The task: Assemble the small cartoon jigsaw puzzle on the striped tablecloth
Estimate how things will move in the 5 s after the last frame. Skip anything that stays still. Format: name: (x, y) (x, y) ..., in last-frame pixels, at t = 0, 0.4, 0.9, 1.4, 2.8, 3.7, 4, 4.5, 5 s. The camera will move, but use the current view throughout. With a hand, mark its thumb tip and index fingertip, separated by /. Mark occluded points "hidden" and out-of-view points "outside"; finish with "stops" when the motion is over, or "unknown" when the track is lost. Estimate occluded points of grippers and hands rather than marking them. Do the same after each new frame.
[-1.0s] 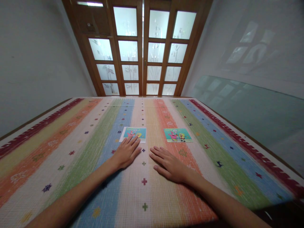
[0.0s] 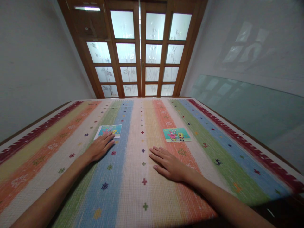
small cartoon jigsaw puzzle: (177, 135) (177, 135) (177, 135) (177, 135) (176, 135) (146, 158) stops
left hand: (113, 142)/(114, 136) (115, 142)/(117, 135) (140, 157)/(144, 150) (141, 166)/(146, 152) (141, 167)/(146, 153) (142, 171)/(141, 147) (142, 170)/(142, 147) (141, 169)/(141, 147) (136, 156)/(139, 149)
right hand: (155, 169)/(148, 156) (154, 168)/(148, 156) (155, 169)/(148, 156) (155, 169)/(148, 156) (179, 141)/(178, 127) (151, 165)/(150, 144) (156, 155)/(154, 145) (158, 152)/(154, 146) (156, 147)/(156, 145)

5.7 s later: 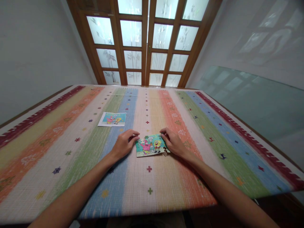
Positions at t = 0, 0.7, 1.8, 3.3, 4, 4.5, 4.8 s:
small cartoon jigsaw puzzle: (151, 146) (150, 145) (149, 142) (152, 143) (150, 142) (149, 139) (150, 139)
left hand: (138, 137)/(139, 137) (136, 136)/(137, 136) (142, 145)/(140, 147) (145, 146)/(146, 145) (142, 141)/(141, 135) (142, 143)/(145, 136) (143, 141)/(147, 134)
right hand: (162, 135)/(160, 136) (160, 139)/(157, 138) (156, 149)/(151, 146) (153, 138)/(151, 130) (157, 155)/(151, 138) (156, 146)/(151, 135) (159, 137)/(154, 134)

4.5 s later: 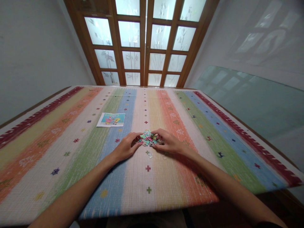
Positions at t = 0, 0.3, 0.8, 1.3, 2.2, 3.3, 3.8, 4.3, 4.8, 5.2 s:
small cartoon jigsaw puzzle: (148, 139) (149, 139) (152, 139) (151, 140) (148, 143) (153, 143) (155, 144) (154, 142) stops
left hand: (141, 143)/(144, 136) (142, 141)/(145, 134) (151, 143)/(153, 137) (143, 137)/(145, 130) (138, 135)/(143, 134) (146, 136)/(148, 136) (155, 139)/(156, 136) (148, 138)/(152, 138) (152, 145)/(151, 147) (149, 144)/(150, 133)
right hand: (155, 146)/(150, 135) (157, 136)/(153, 134) (156, 143)/(153, 134) (159, 144)/(155, 137) (157, 142)/(153, 140) (163, 138)/(157, 136) (158, 137)/(156, 135) (161, 136)/(157, 137) (160, 142)/(160, 143) (164, 143)/(160, 136)

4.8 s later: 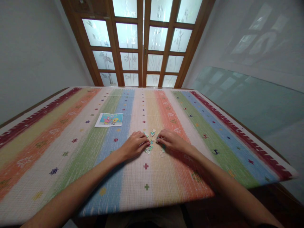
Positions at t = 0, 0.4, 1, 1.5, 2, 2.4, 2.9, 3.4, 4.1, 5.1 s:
left hand: (149, 144)/(149, 146) (147, 143)/(148, 133) (144, 141)/(150, 135) (148, 149)/(147, 133) (139, 135)/(145, 130) (136, 144)/(138, 139) (128, 146)/(137, 148) (134, 141)/(139, 142) (131, 141)/(139, 139) (149, 142)/(149, 129)
right hand: (158, 141)/(157, 142) (161, 142)/(157, 135) (163, 148)/(163, 143) (162, 153)/(161, 146) (159, 146)/(159, 148) (161, 153)/(158, 148) (162, 148)/(158, 148) (163, 145)/(159, 146) (167, 142)/(161, 140) (147, 154)/(146, 130)

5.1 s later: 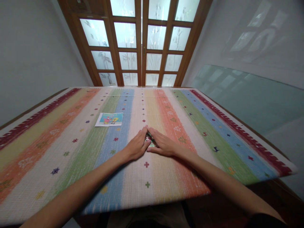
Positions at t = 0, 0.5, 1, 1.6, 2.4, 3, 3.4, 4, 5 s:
white-bordered cartoon reference picture: (109, 119) (110, 119) (101, 137) (103, 145) (103, 145) (102, 147) (102, 151) (104, 151) (100, 138)
small cartoon jigsaw puzzle: (150, 139) (145, 139) (132, 133) (118, 126) (119, 122) (119, 121) (118, 120) (118, 121) (115, 119)
left hand: (149, 141)/(149, 127) (119, 130)/(120, 125) (106, 154)/(111, 147) (115, 133)/(113, 125) (128, 120)/(126, 116) (126, 125)/(121, 114) (123, 122)/(121, 114) (123, 120)/(124, 115) (105, 141)/(106, 139)
right hand: (147, 152)/(146, 129) (143, 153)/(141, 131) (129, 140)/(126, 134) (117, 114)/(118, 108) (157, 112)/(148, 113) (118, 154)/(114, 143) (101, 185)/(109, 165) (98, 188)/(109, 168) (118, 157)/(119, 151)

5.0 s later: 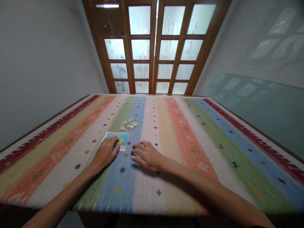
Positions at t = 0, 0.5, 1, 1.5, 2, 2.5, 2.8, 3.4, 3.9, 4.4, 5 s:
left hand: (119, 144)/(120, 142) (137, 133)/(139, 128) (154, 146)/(156, 138) (155, 152)/(157, 140) stops
right hand: (131, 160)/(131, 155) (178, 137)/(174, 130) (169, 146)/(165, 138) (168, 151)/(164, 140) stops

